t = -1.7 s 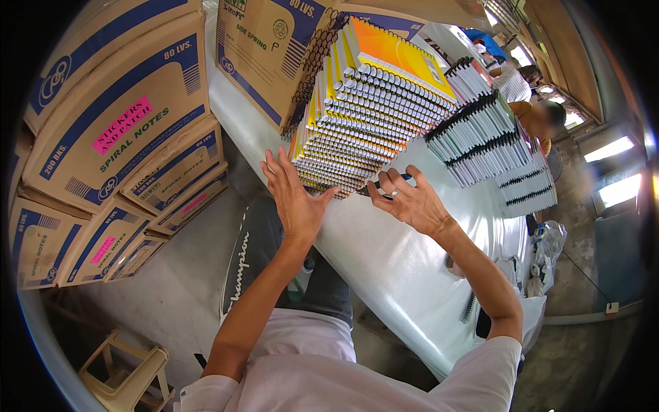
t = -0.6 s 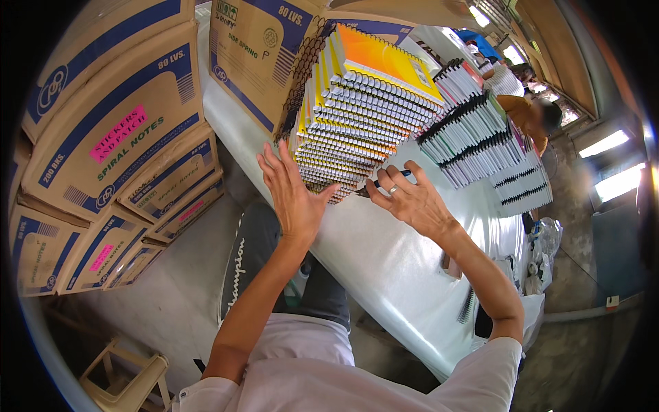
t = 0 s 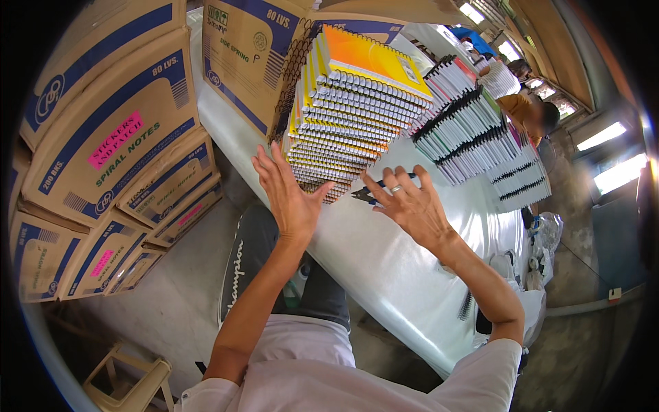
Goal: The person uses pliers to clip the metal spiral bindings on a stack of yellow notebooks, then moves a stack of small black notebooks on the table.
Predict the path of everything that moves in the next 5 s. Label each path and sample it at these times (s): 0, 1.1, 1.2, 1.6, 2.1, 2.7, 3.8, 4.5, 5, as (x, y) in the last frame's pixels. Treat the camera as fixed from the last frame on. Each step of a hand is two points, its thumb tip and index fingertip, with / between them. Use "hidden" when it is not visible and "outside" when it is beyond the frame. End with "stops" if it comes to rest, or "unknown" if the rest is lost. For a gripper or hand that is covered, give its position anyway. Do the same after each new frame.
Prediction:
blue-handled pliers: (375, 190) (374, 185) (373, 184) (371, 196) (374, 186) (378, 182) (370, 189) (382, 179) (382, 177)
right hand: (383, 205)/(371, 174) (382, 196)/(372, 178) (382, 196)/(371, 178) (380, 207)/(381, 191) (382, 197)/(374, 181) (390, 192)/(378, 180) (383, 201)/(382, 179) (396, 190)/(378, 177) (395, 187)/(386, 175)

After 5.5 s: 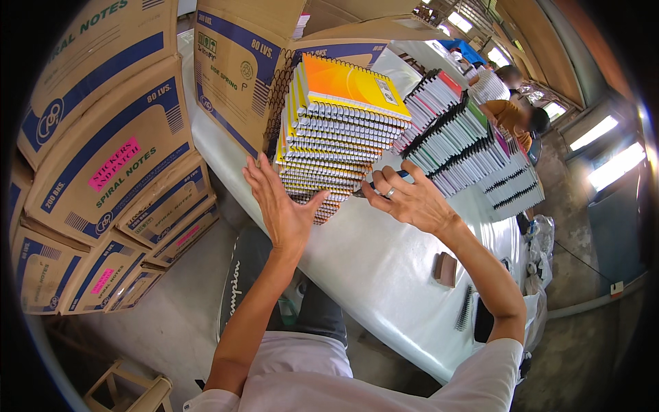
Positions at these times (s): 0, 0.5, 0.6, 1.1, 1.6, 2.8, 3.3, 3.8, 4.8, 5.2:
blue-handled pliers: (372, 187) (366, 197) (373, 190) (372, 189) (378, 184) (392, 174) (388, 171) (392, 171) (389, 172) (398, 166)
right hand: (388, 195)/(372, 185) (385, 209)/(381, 193) (386, 203)/(375, 186) (386, 201)/(375, 187) (395, 195)/(376, 184) (408, 185)/(390, 170) (402, 181)/(385, 169) (408, 180)/(385, 168) (403, 182)/(383, 168) (413, 180)/(395, 163)

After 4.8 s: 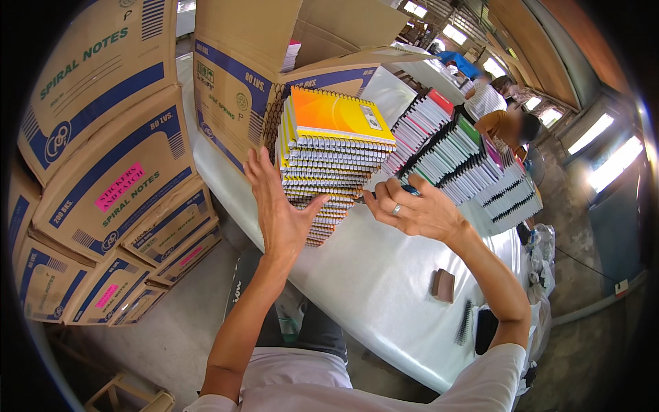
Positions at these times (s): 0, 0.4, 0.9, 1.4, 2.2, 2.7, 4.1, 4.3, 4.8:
blue-handled pliers: (378, 195) (385, 188) (373, 209) (380, 192) (378, 188) (397, 175) (388, 177) (398, 168) (397, 169)
left hand: (323, 197)/(260, 149) (322, 197)/(258, 149) (321, 199)/(257, 150) (321, 198)/(258, 151) (320, 198)/(256, 152) (393, 166)/(407, 130) (368, 138)/(375, 125) stops
right hand: (392, 204)/(371, 192) (401, 201)/(382, 186) (397, 223)/(390, 202) (395, 203)/(384, 187) (399, 201)/(380, 177) (406, 181)/(385, 174) (408, 195)/(402, 177) (410, 181)/(397, 167) (407, 180)/(391, 168)

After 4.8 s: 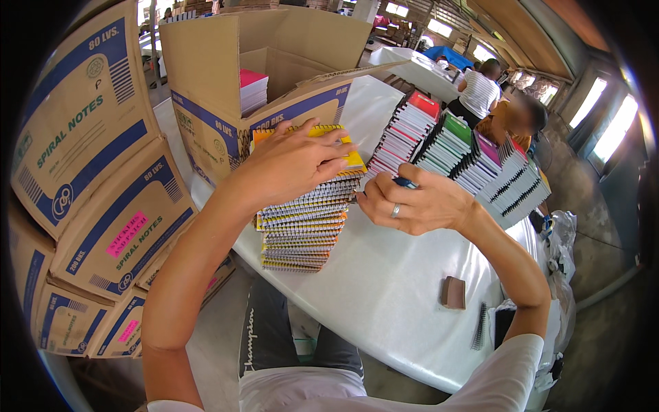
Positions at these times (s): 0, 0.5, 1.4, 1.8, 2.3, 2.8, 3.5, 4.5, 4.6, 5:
blue-handled pliers: (374, 192) (378, 186) (383, 183) (382, 184) (378, 192) (385, 176) (389, 171) (382, 172) (383, 172) (374, 186)
right hand: (387, 200)/(367, 192) (394, 196)/(378, 186) (400, 196)/(386, 181) (396, 191)/(370, 187) (400, 196)/(385, 179) (405, 190)/(394, 177) (406, 175)/(382, 172) (401, 181)/(379, 174) (401, 180)/(381, 174) (403, 199)/(397, 186)

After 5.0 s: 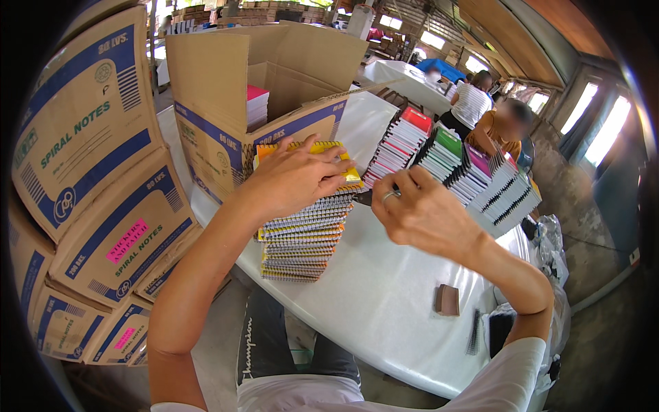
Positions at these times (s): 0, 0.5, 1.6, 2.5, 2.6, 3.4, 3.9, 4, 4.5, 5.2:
stack of yellow spiral notebooks: (306, 210) (306, 210) (306, 210) (299, 208) (300, 209) (324, 214) (334, 222) (331, 220) (328, 218) (331, 212)
blue-handled pliers: (374, 199) (386, 178) (405, 207) (417, 273) stops
left hand: (343, 185)/(346, 167) (344, 187)/(348, 167) (338, 185)/(344, 164) (267, 284)/(278, 284) (266, 283)/(277, 284) (273, 246)/(279, 260) (311, 196)/(315, 214) (316, 186)/(320, 203) (265, 219)/(282, 219) (277, 217)/(289, 215)
right hand: (400, 211)/(394, 199) (402, 185)/(379, 179) (405, 221)/(410, 200) (325, 178)/(315, 189) (324, 179)/(314, 190) (320, 215)/(305, 219) (350, 266)/(338, 270) (344, 270)/(332, 274) (354, 280)/(375, 260) (324, 276)/(346, 251)

